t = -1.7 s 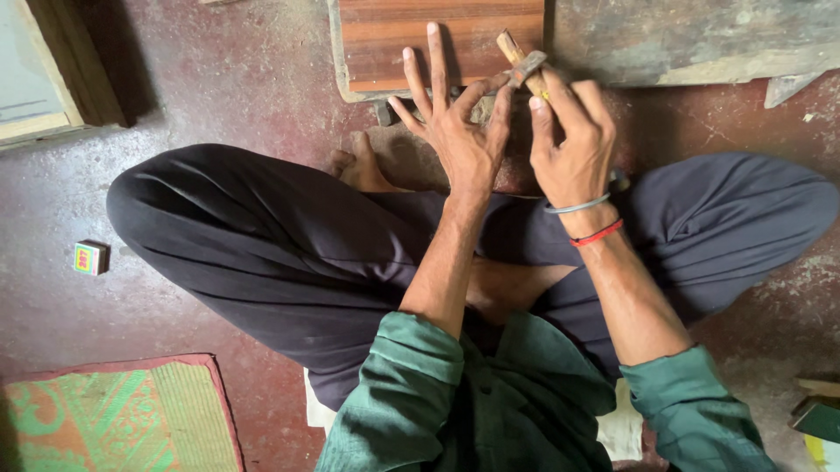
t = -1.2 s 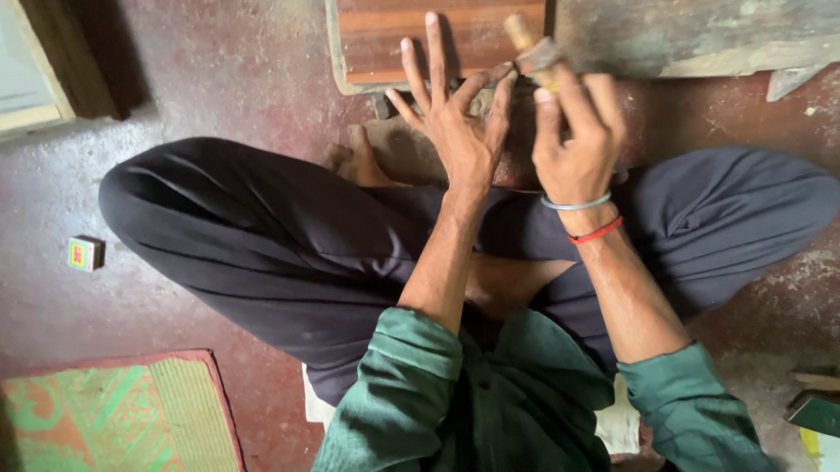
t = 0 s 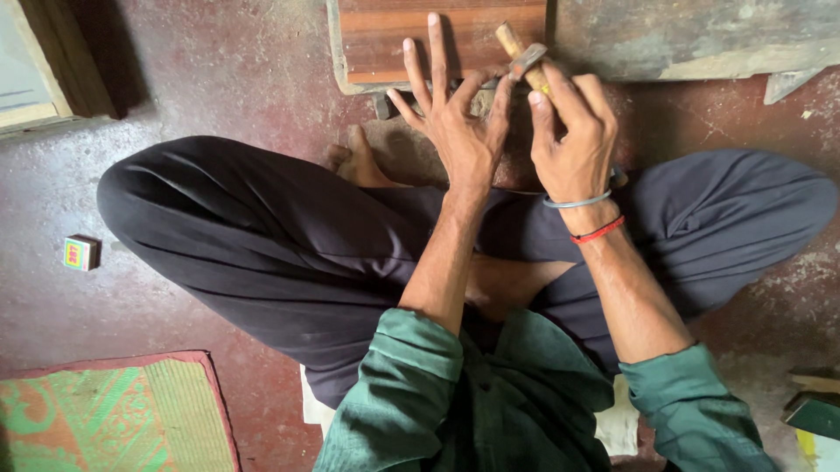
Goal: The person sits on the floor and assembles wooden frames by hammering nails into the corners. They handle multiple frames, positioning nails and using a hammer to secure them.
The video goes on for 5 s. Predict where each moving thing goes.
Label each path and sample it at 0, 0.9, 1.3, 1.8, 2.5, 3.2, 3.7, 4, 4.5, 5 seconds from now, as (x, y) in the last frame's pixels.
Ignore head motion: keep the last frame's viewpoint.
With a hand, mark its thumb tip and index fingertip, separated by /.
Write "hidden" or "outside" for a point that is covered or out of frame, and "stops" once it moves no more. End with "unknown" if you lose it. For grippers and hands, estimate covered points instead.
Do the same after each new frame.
wooden-handled hammer with blue tape: (535, 76) (534, 77) (544, 72) (576, 78) (559, 73) (578, 64) (537, 72) (578, 61) (531, 73) (545, 64)
left hand: (513, 79)/(501, 83) (516, 76)/(506, 74) (514, 77)/(504, 73) (515, 79)/(499, 72) (485, 72)/(467, 34) (474, 68)/(468, 32) (472, 69)/(469, 35) (467, 70)/(465, 30) (470, 71)/(468, 36) (465, 73)/(465, 38)
right hand: (540, 94)/(548, 57) (544, 94)/(550, 59) (542, 90)/(547, 55) (565, 86)/(577, 63) (555, 89)/(560, 60) (561, 82)/(568, 54) (544, 83)/(547, 51) (560, 85)/(561, 62) (542, 90)/(545, 65) (546, 87)/(548, 62)

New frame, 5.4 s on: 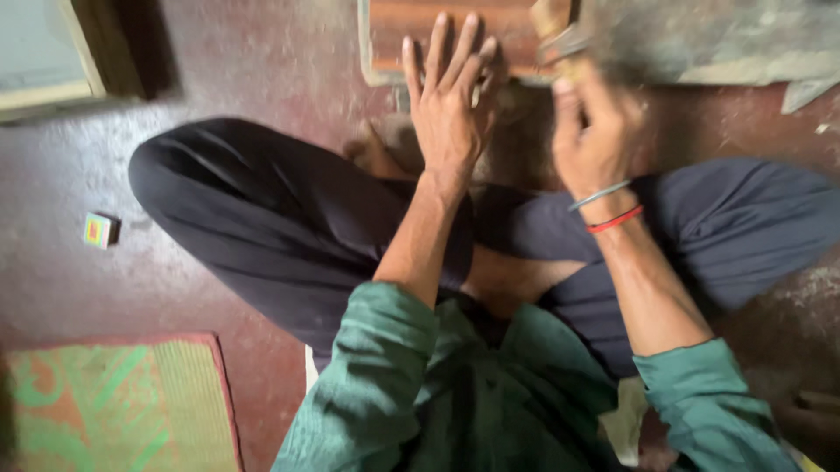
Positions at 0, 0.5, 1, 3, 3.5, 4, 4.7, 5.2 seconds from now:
wooden-handled hammer with blue tape: (566, 60) (582, 74) (546, 69) (681, 36) stops
left hand: (481, 77)/(485, 44) (485, 76)/(486, 44) (489, 74)/(489, 40) (379, 54)/(367, 18) (380, 54)/(371, 18) (384, 46)/(375, 10) (508, 164)/(509, 154) (515, 166)/(514, 154)

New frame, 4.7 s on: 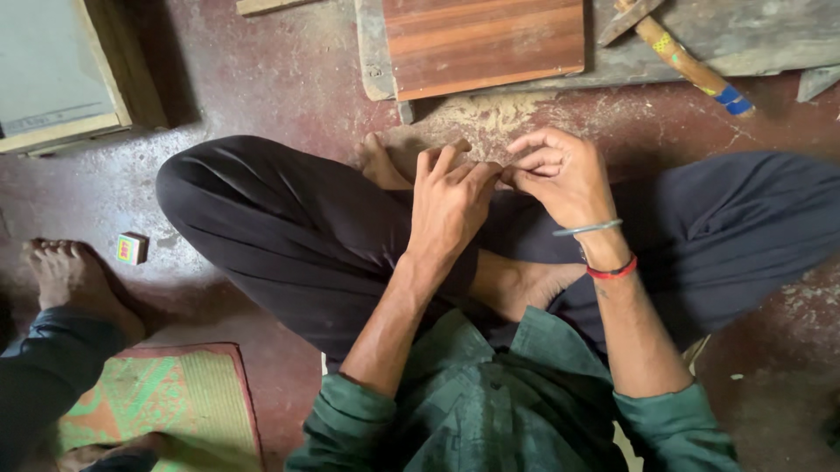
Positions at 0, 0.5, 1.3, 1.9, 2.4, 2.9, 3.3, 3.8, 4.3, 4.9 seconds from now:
wooden-handled hammer with blue tape: (672, 51) (672, 51) (652, 51) (544, 89) (514, 84) (525, 73) (516, 80) (526, 73) (500, 82) (532, 90)
small metal nail: (505, 169) (510, 166) (490, 81) (487, 78) (486, 79) (483, 74) (485, 78) (483, 73) hidden hidden
left hand: (494, 177)/(494, 167) (501, 179)/(500, 167) (486, 89)/(475, 97) (486, 87)/(473, 95) (482, 88)/(467, 96) (481, 87)/(469, 95) (482, 88)/(471, 95) (480, 86)/(469, 91) (479, 85)/(470, 89) (471, 83)/(463, 55)
right hand: (514, 177)/(513, 151) (522, 172)/(521, 148) (639, 61)/(650, 33) (547, 95)/(537, 91) (515, 93)/(511, 86) (514, 90)/(514, 80) (515, 93)/(513, 91) (520, 91)/(516, 88) (512, 88)/(510, 85) (519, 96)/(529, 87)

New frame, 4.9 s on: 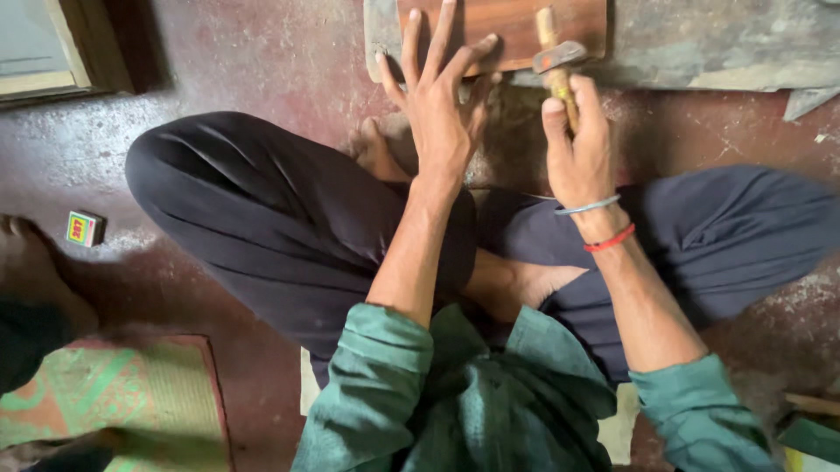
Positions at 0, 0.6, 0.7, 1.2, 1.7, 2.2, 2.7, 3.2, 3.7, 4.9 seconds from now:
wooden-handled hammer with blue tape: (560, 84) (578, 75) (573, 87) (539, 77) (528, 74) (541, 64) (561, 48) (572, 48) (541, 56) (684, 23)
wooden frame with reddish-brown backing: (503, 31) (503, 31) (503, 31) (503, 31) (503, 31) (503, 31) (503, 31) (503, 31) (503, 31) outside
left hand: (494, 71)/(490, 40) (464, 76)/(478, 16) (465, 75)/(477, 17) (467, 73)/(474, 21) (466, 73)/(475, 21) (466, 73)/(476, 19) (465, 69)/(474, 13) (469, 68)/(475, 15) (466, 69)/(477, 14) (471, 99)/(444, 66)
right hand: (552, 89)/(557, 81) (563, 95)/(566, 69) (554, 96)/(561, 68) (536, 87)/(545, 78) (523, 76)/(542, 89) (542, 68)/(556, 81) (557, 74)/(566, 83) (535, 70)/(544, 74) (536, 70)/(549, 71) (689, 11)/(656, 11)

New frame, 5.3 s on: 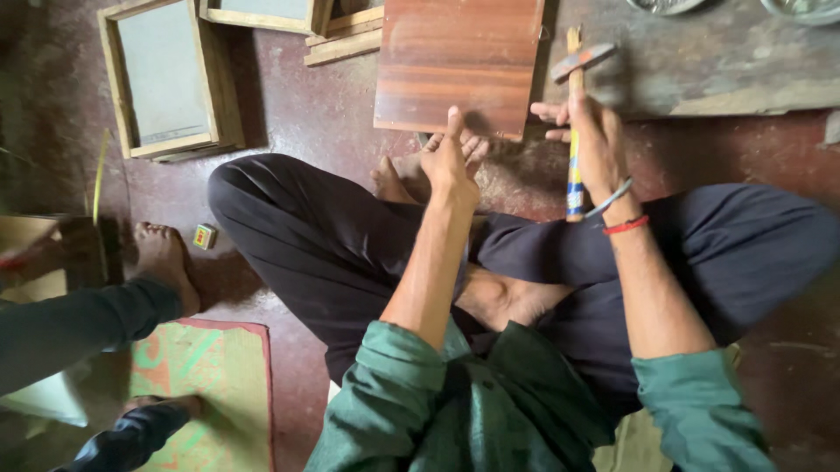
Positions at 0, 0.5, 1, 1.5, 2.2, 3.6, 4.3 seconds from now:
wooden-handled hammer with blue tape: (576, 121) (555, 71) (577, 75) (575, 73) (561, 63) (581, 72) (617, 74)
wooden frame with reddish-brown backing: (459, 63) (380, 80) outside outside stops
wooden frame with grey panel and reddish-brown backing: (163, 72) (163, 72) (163, 72) (163, 72) (145, 113) (435, 51) (437, 45)
left hand: (456, 113)/(453, 128) (365, 135)/(361, 130) (267, 15)/outside (224, 63)/(225, 52) (200, 169)/(189, 161) (340, 113)/(345, 62) (341, 111)/(351, 87)
right hand: (583, 89)/(558, 109) (551, 95)/(568, 80) (560, 99)/(577, 88) (554, 95)/(576, 89) (546, 85)/(568, 82) (571, 95)/(593, 69) (504, 140)/(520, 80)

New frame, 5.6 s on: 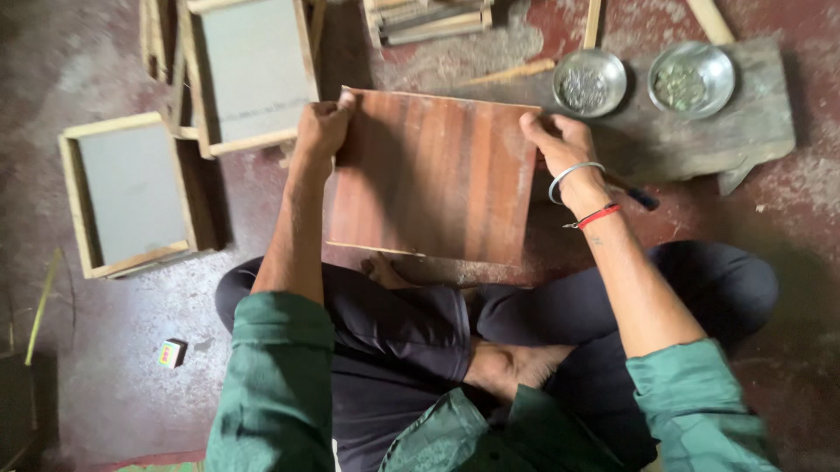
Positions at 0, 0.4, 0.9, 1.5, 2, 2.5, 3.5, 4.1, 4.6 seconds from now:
wooden frame with grey panel and reddish-brown backing: (433, 177) (426, 167) (434, 161) (426, 152) (429, 164) (431, 168) (428, 172) (423, 168) (425, 178)
left hand: (349, 91)/(347, 124) (349, 103)/(335, 108) (368, 95)/(367, 77) (465, 214)/(457, 149) (458, 258)/(481, 183) (457, 256)/(492, 190) (456, 259)/(491, 195) (482, 228)/(497, 151) (494, 156)/(490, 119)
right hand: (525, 122)/(525, 126) (510, 126)/(514, 122) (517, 159)/(521, 157) (518, 137)/(524, 127) (497, 226)/(487, 223) (483, 227)/(476, 226) (486, 230)/(476, 225) (481, 235)/(481, 235) (478, 245)/(474, 237)

